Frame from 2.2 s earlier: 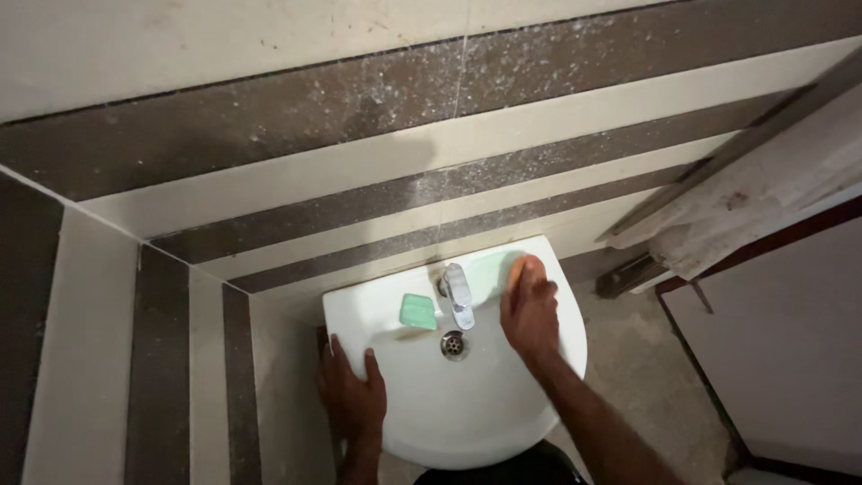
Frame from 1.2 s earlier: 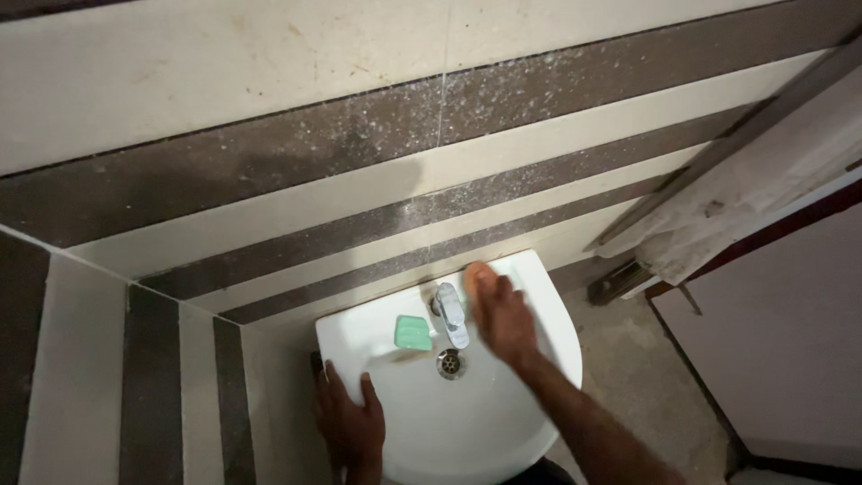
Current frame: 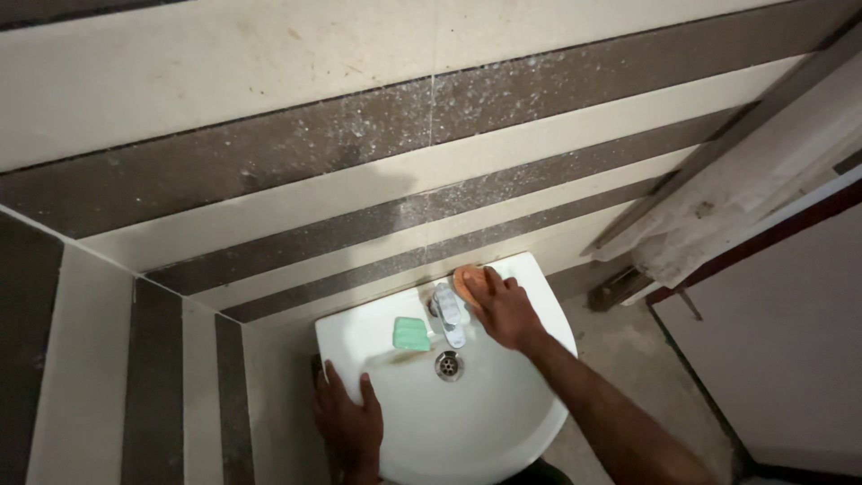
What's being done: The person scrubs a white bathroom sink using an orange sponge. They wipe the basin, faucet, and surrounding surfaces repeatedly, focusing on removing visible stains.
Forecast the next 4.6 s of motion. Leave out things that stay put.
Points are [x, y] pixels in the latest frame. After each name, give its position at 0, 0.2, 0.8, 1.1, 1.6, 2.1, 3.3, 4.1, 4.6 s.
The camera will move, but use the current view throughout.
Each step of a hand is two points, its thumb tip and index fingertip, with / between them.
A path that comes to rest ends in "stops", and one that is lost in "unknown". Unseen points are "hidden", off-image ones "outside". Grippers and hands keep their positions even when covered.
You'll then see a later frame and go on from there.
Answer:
orange scrub brush: [470, 286] [469, 295] [493, 286] [479, 299] [503, 274] [480, 282] [529, 273] [509, 294] [531, 294]
right hand: [475, 315]/[465, 281] [476, 320]/[461, 286] [490, 312]/[487, 282] [475, 321]/[474, 290] [489, 302]/[502, 270] [481, 302]/[487, 269] [523, 297]/[527, 265] [518, 311]/[520, 281] [527, 315]/[531, 280]

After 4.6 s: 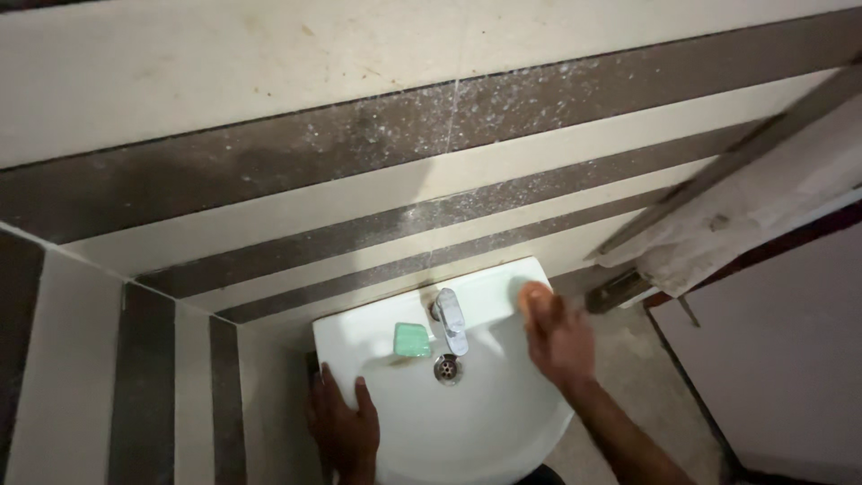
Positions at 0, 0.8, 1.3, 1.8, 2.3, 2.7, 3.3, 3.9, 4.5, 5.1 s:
orange scrub brush: [533, 300] [535, 298] [555, 277] [515, 285] [500, 288] [505, 283] [504, 283] [506, 283] stops
green soap bar: [412, 339] [412, 339] [412, 339] [412, 339] [458, 377] [460, 376] [460, 373] [458, 391] [372, 333] [370, 322]
left hand: [360, 380]/[322, 365] [358, 378]/[321, 362] [359, 377]/[321, 362] [369, 379]/[329, 365] [465, 409]/[453, 374] [458, 395]/[454, 365] [453, 379]/[459, 356] [461, 391]/[440, 378] [369, 328]/[355, 336] [384, 345]/[366, 342]
right hand: [529, 322]/[534, 286] [527, 319]/[534, 286] [538, 299]/[552, 271] [508, 312]/[510, 281] [493, 312]/[500, 278] [501, 308]/[507, 273] [498, 312]/[504, 274] [497, 312]/[504, 276] stops

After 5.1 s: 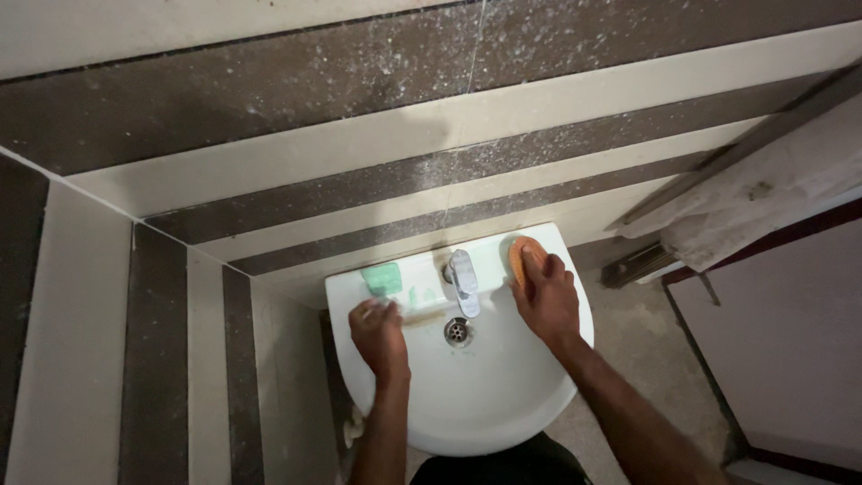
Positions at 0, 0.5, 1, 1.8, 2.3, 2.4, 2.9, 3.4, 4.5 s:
orange scrub brush: [527, 257] [529, 259] [528, 259] [504, 261] [525, 260] [514, 262] [500, 268] [530, 259] [524, 263]
left hand: [394, 308]/[377, 304] [450, 321]/[449, 320] [551, 303]/[523, 317] [463, 326]/[463, 321] [472, 324]/[472, 319] [479, 325]/[476, 322] [478, 328]/[469, 310] [477, 326]/[466, 309] [471, 291]/[472, 288]
right hand: [513, 287]/[526, 250] [513, 288]/[529, 252] [522, 287]/[530, 248] [498, 279]/[508, 244] [504, 289]/[520, 253] [507, 289]/[522, 251] [496, 293]/[507, 255] [509, 285]/[529, 250] [512, 292]/[526, 254]

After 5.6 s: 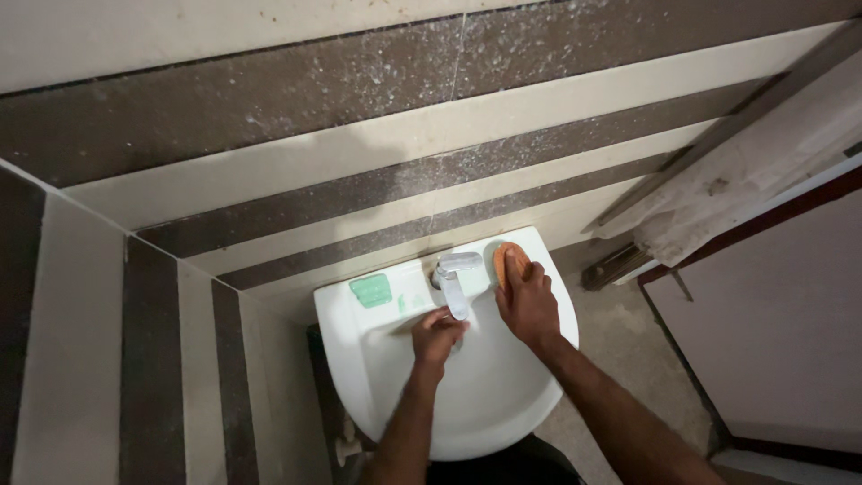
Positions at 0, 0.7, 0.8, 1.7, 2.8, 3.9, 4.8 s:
orange scrub brush: [509, 264] [498, 264] [506, 262] [501, 263] [525, 247] [471, 264] [495, 262]
left hand: [460, 325]/[455, 311] [465, 322]/[470, 316] [461, 322]/[463, 317] [454, 332]/[450, 319] [467, 324]/[448, 321] [330, 328]/[289, 327] [336, 326]/[302, 322]
right hand: [496, 293]/[511, 254] [486, 291]/[503, 252] [489, 291]/[505, 250] [489, 292]/[502, 251] [506, 269]/[521, 237] [482, 285]/[485, 250] [500, 282]/[494, 253]

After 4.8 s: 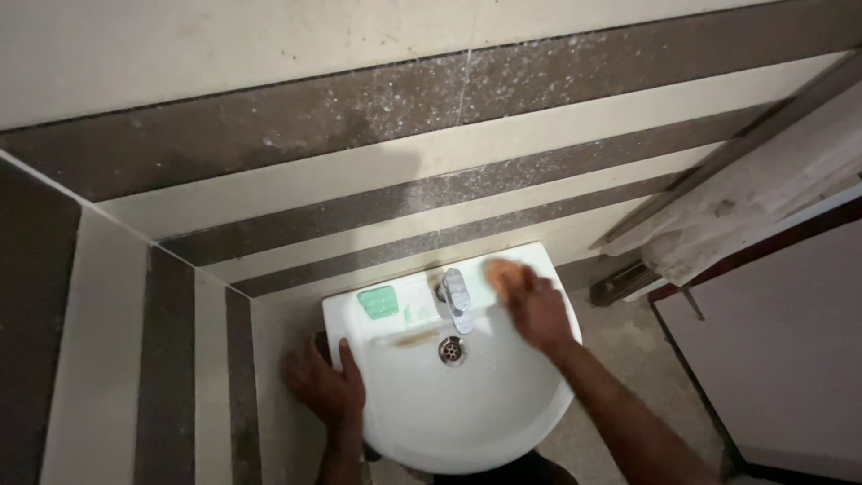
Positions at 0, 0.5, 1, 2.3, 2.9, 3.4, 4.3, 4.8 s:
orange scrub brush: [502, 278] [519, 264] [544, 253] [556, 248] [541, 269] [532, 271] [511, 290] [559, 272]
left hand: [344, 340]/[311, 336] [349, 342]/[319, 335] [353, 334]/[323, 324] stops
right hand: [507, 298]/[501, 269] [508, 293]/[512, 259] [538, 275]/[546, 243] [536, 275]/[547, 243] [539, 295]/[531, 267] [534, 298]/[526, 269] [521, 309]/[515, 281] [539, 291]/[545, 263]

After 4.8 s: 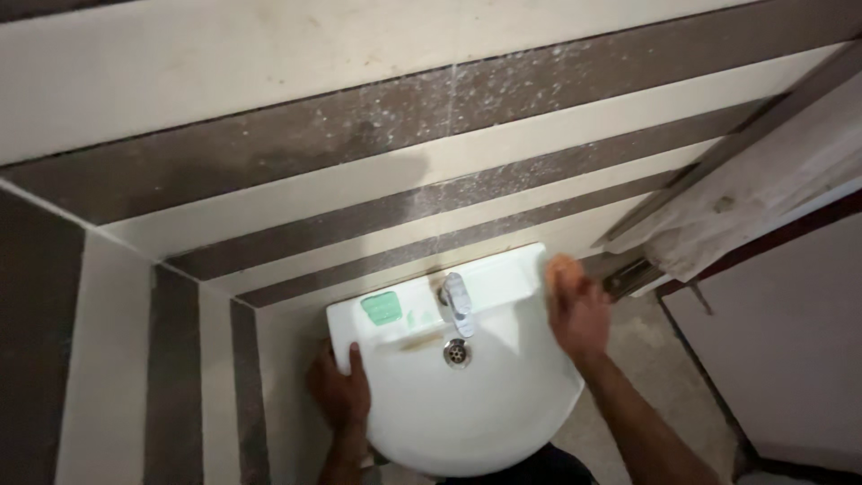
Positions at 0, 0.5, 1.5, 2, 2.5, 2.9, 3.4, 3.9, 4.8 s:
orange scrub brush: [562, 275] [486, 278] [504, 300] [424, 333] [428, 312] [427, 313] [419, 327] stops
right hand: [542, 294]/[548, 265] [484, 309]/[481, 273] [488, 330]/[497, 294] [416, 370]/[423, 324] [407, 349]/[426, 303] [405, 357]/[423, 309] [408, 370]/[426, 318] [409, 355]/[419, 303] [415, 362]/[419, 311]

